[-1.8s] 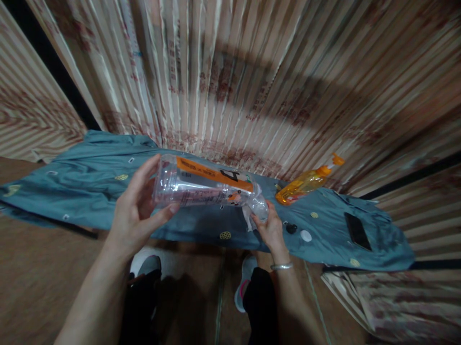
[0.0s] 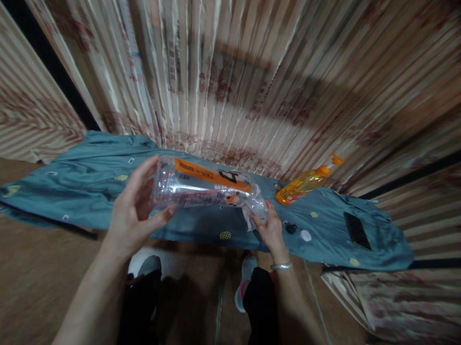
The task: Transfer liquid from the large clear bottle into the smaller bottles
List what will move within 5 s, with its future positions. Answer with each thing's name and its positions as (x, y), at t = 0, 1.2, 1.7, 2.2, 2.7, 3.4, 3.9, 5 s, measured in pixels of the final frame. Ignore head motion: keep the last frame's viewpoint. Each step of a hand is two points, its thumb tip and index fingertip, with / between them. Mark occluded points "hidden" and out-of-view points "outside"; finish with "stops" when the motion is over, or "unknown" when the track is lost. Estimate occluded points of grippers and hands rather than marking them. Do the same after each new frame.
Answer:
left hand: (182, 208)/(159, 158) (180, 209)/(159, 158) (180, 209)/(159, 157) (180, 208)/(159, 156) (181, 207)/(158, 156) (184, 211)/(160, 156) (186, 213)/(159, 155) (194, 219)/(170, 160)

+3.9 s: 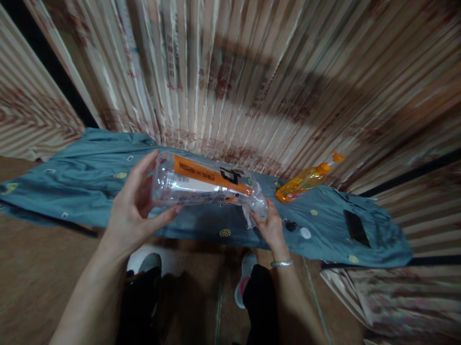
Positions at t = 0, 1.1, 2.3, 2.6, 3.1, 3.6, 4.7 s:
large clear bottle with orange label: (201, 179) (205, 181) (206, 180) (207, 179) (209, 179) (211, 179) (214, 179)
left hand: (185, 210)/(157, 152) (193, 217)/(168, 157) (193, 212)/(167, 153) (194, 212)/(167, 152) (197, 213)/(170, 152) (200, 215)/(171, 151) (201, 216)/(175, 151)

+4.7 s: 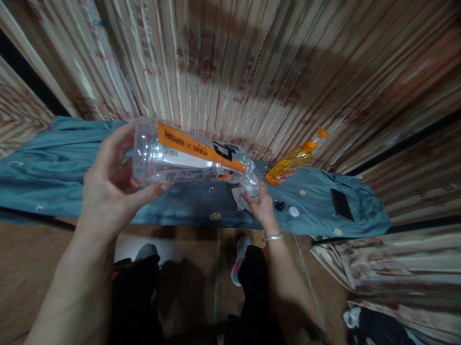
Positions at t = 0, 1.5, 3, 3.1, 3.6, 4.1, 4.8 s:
left hand: (177, 194)/(139, 124) (182, 191)/(148, 121) (181, 191)/(146, 123) (181, 192)/(147, 123) (180, 190)/(145, 123) (177, 193)/(144, 124) (175, 195)/(139, 126)

